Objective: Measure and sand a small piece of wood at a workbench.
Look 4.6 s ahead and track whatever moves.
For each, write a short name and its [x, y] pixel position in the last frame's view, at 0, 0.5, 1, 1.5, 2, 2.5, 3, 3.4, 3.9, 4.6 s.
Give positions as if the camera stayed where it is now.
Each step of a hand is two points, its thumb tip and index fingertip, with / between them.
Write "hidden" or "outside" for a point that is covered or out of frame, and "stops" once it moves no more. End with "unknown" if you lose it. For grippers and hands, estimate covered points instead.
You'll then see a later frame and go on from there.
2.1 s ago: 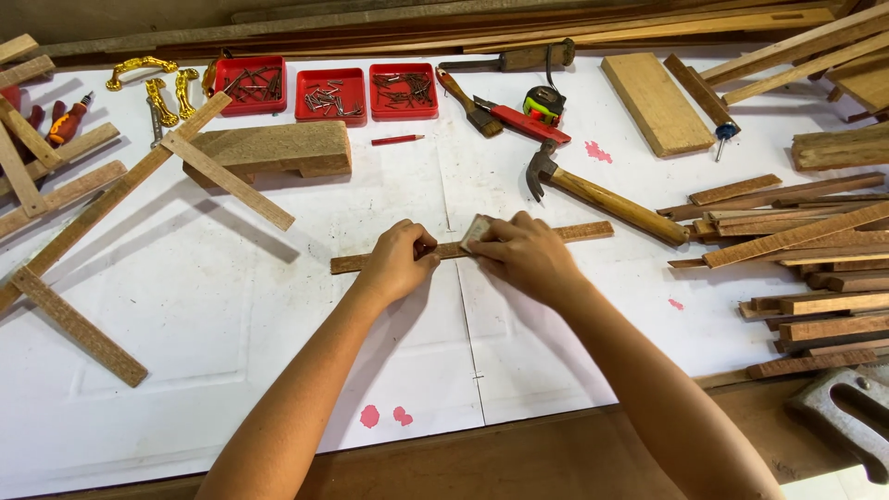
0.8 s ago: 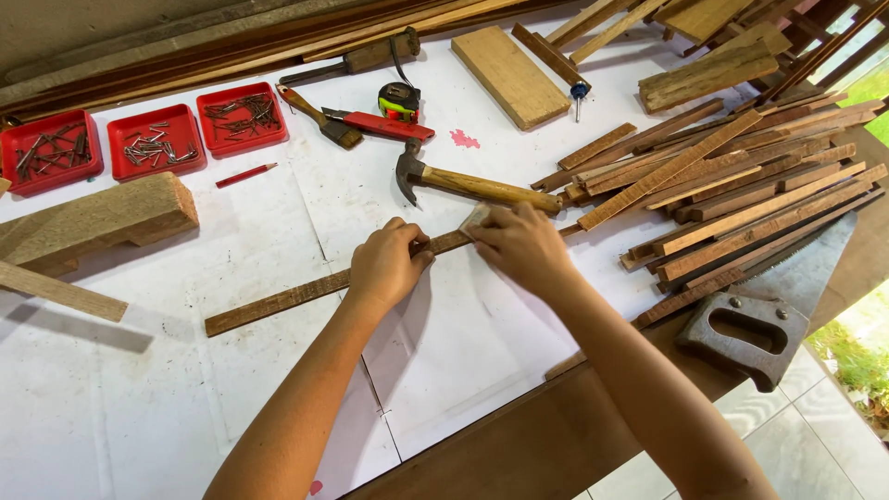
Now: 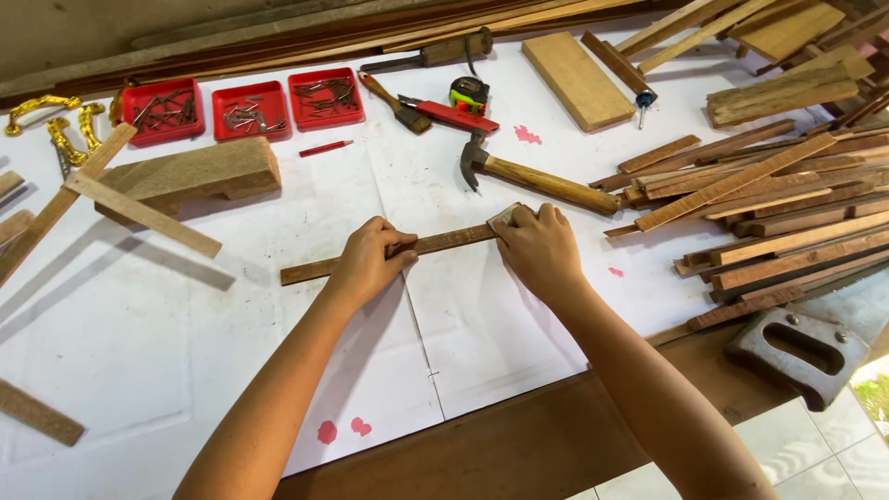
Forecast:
thin flat wooden strip: [421, 246] [430, 246] [433, 245] [453, 245] [444, 253] [439, 252] [427, 253] stops
folded maroon sandpaper: [506, 218] [441, 231] [441, 230] [444, 228] [367, 249] [359, 249] [340, 252] [397, 236] [411, 182] [410, 179]
left hand: [417, 256]/[415, 240] [400, 259]/[398, 235] [402, 258]/[397, 242] [334, 279]/[340, 269] [315, 285]/[323, 271] [293, 291]/[292, 256] [293, 297]/[309, 273] [334, 240]/[336, 225] [372, 168]/[363, 152] [374, 161]/[352, 148]
right hand: [500, 239]/[497, 225] [428, 264]/[424, 243] [422, 267]/[413, 248] [420, 267]/[412, 250] [341, 296]/[330, 282] [331, 296]/[319, 283] [308, 302]/[296, 289] [363, 234]/[363, 235] [408, 165]/[408, 153] [399, 154]/[408, 145]

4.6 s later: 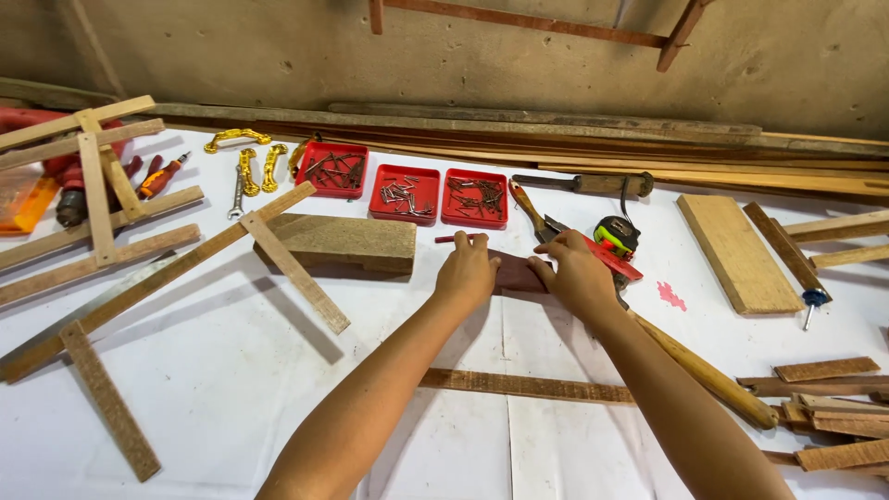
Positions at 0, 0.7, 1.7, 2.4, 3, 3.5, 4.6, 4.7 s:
metal try square: [76, 317] [76, 317] [76, 317] [69, 352] [67, 315] [52, 294] [243, 390] [278, 392]
left hand: [499, 261]/[481, 242] [323, 347]/[308, 332] [29, 405]/[3, 351] [27, 391]/[11, 372] outside outside [228, 340]/[253, 361] [265, 345]/[289, 361]
right hand: [529, 263]/[539, 255] [339, 330]/[344, 310] outside [8, 370]/[20, 350] [39, 326]/[30, 312] outside/[18, 296] [204, 303]/[221, 289] [255, 291]/[273, 260]

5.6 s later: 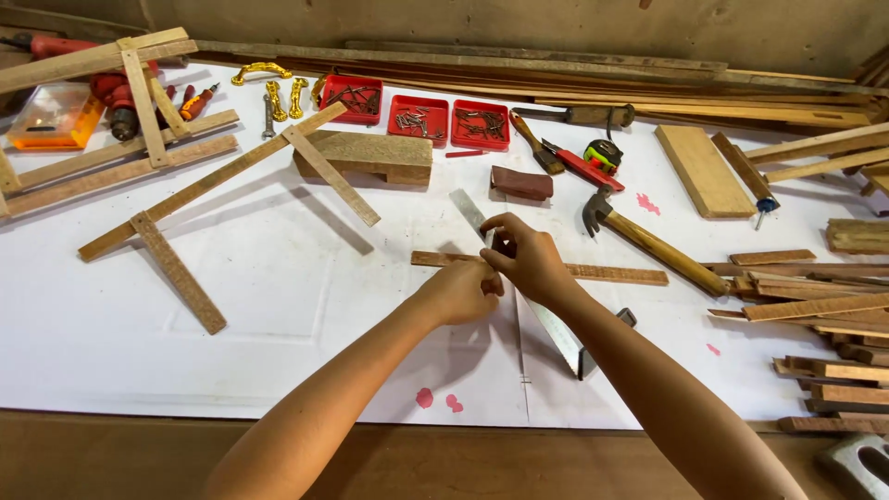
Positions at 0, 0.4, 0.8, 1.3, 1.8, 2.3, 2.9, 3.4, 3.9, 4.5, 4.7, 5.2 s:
thin flat wooden strip: [542, 268] [522, 264] [472, 260] [447, 257] stops
metal try square: [542, 312] [586, 300] [586, 294] [620, 303] [667, 279] [663, 281] [658, 290] [658, 288] [642, 276] stops
left hand: [490, 300]/[494, 293] [508, 278]/[505, 260] [452, 260]/[458, 249] [514, 284]/[525, 268] [558, 284]/[566, 271] [569, 285]/[569, 266] [556, 280]/[564, 261] [553, 275]/[559, 258] [544, 275]/[546, 257] [539, 273]/[541, 254] [538, 273]/[539, 256] [537, 275]/[532, 267]
right hand: [483, 254]/[486, 230] [534, 276]/[535, 254] [533, 289]/[523, 258] [544, 294]/[531, 272] [594, 289]/[579, 267] [606, 290]/[600, 263] [602, 289]/[600, 266] [600, 286]/[593, 259] [599, 281]/[588, 254] [595, 276]/[589, 251] [594, 276]/[588, 256] [592, 281]/[586, 267]

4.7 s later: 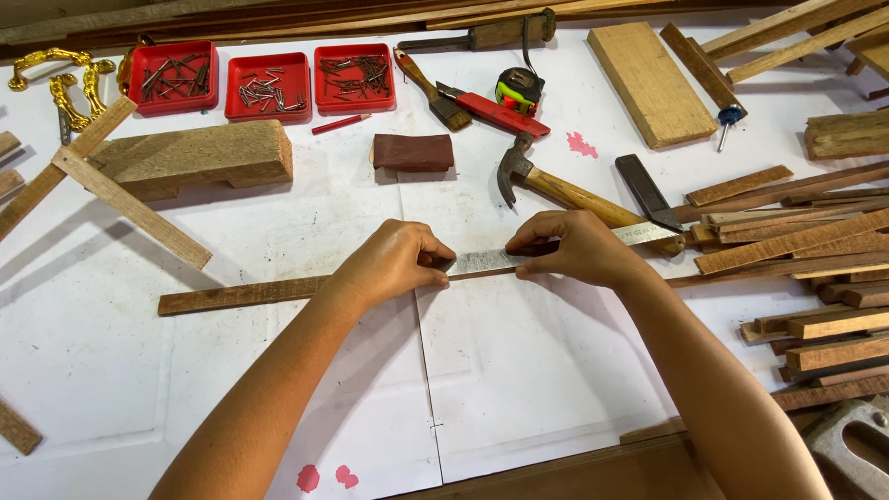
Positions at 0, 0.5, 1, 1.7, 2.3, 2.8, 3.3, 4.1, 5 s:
thin flat wooden strip: [328, 286] [335, 288] [335, 292] [344, 288] [344, 288] [344, 288] [344, 288] [319, 291] [301, 299]
metal try square: [590, 243] [588, 250] [589, 253] [545, 272] [545, 272] [545, 272] [545, 272] [589, 245] [600, 242]
red pencil: [340, 124] [340, 124] [340, 124] [340, 124] [351, 125] [361, 126] [442, 228] [446, 239] [468, 225]
left hand: [449, 285]/[452, 260] [448, 288]/[443, 278] [447, 295]/[445, 287] [328, 126]/[318, 119] [338, 138]/[338, 132] [348, 131]/[348, 125] [420, 251]/[424, 227] [427, 281]/[423, 270] [445, 278]/[436, 255]
right hand: [521, 275]/[512, 250] [520, 281]/[511, 264] [503, 292]/[492, 262] [356, 124]/[350, 115] [351, 136]/[338, 130] [373, 149]/[365, 134] [433, 251]/[438, 248] [437, 262]/[441, 256] [484, 240]/[475, 240]

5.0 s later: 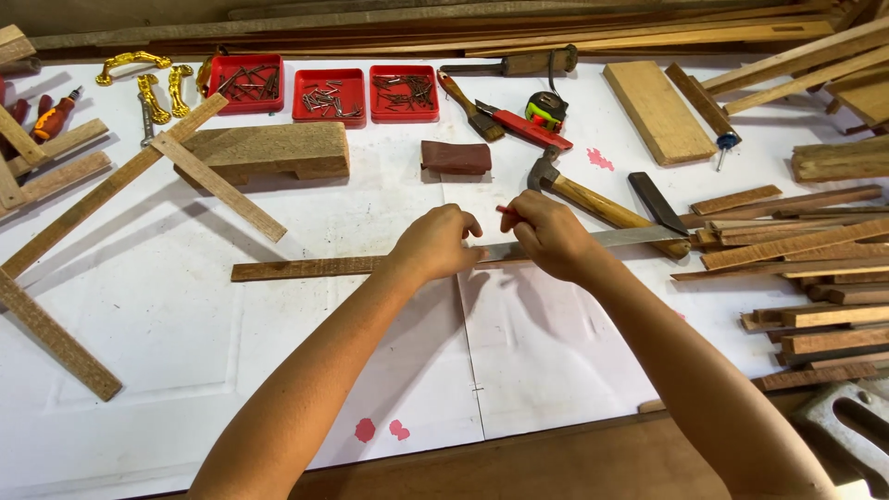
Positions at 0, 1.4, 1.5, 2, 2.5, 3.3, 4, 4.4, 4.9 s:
thin flat wooden strip: [378, 264] [378, 264] [378, 264] [378, 264] [378, 264] [349, 271] [348, 275] [351, 276] [353, 256]
metal try square: [611, 239] [515, 234] [506, 222] [482, 202] [458, 226] [443, 237] stops
red pencil: [507, 212] [452, 139] [453, 129] [476, 135] [467, 182] [483, 242] [483, 245] [490, 230] [484, 232]
left hand: [484, 258]/[474, 240] [508, 237]/[519, 222] [504, 227]/[512, 222] [486, 210]/[480, 207] [463, 242]/[446, 238] [445, 249]/[421, 201] stops
right hand: [520, 225]/[511, 226] [454, 164]/[466, 160] [433, 154]/[459, 158] [448, 151]/[459, 158] [448, 189]/[460, 207] [481, 269]/[467, 248] [480, 273]/[466, 250] [474, 241]/[471, 244] [455, 247]/[469, 256]

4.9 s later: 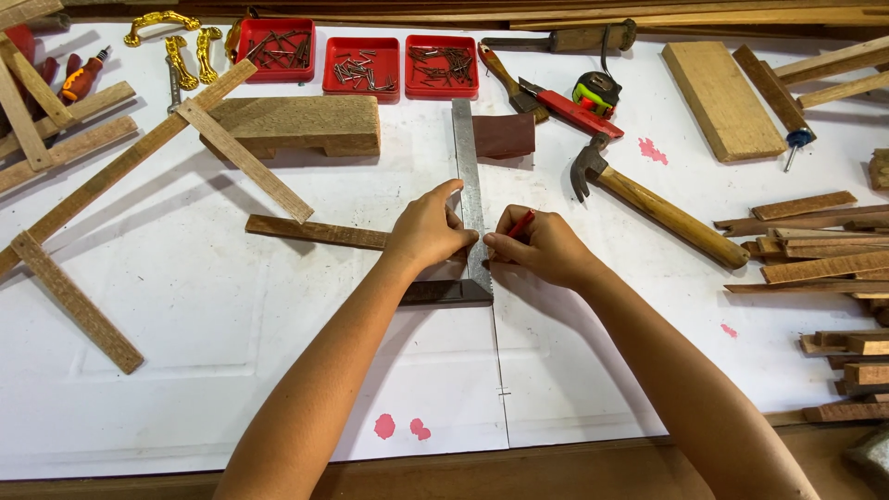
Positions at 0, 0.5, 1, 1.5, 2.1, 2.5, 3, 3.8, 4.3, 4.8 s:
thin flat wooden strip: [382, 242] [380, 260] [381, 261] [380, 261] [376, 273] stops
metal try square: [474, 224] [474, 224] [475, 223] [476, 223] [476, 226] [470, 229] [432, 285] [142, 316] [200, 302] [196, 339]
wooden rail with two crosspieces: [108, 174] [108, 174] [108, 174] [108, 174] [108, 174] [108, 174] [108, 174] [108, 174] [108, 174] [114, 192]
left hand: [474, 241]/[457, 182] [475, 244]/[468, 194] [475, 244]/[469, 196] [475, 243]/[469, 194] [477, 243]/[462, 192] [470, 233]/[458, 231] [433, 279]/[430, 271] [153, 342]/[142, 310] [202, 324]/[194, 300] [102, 242]/[76, 212]
right hand: [488, 239]/[502, 250] [487, 234]/[502, 245] [485, 239]/[504, 251] [486, 238]/[504, 250] [503, 214]/[502, 208] [528, 230]/[498, 209] [455, 229]/[458, 223] [171, 335]/[135, 294] [204, 284]/[197, 279] [157, 190]/[123, 165]

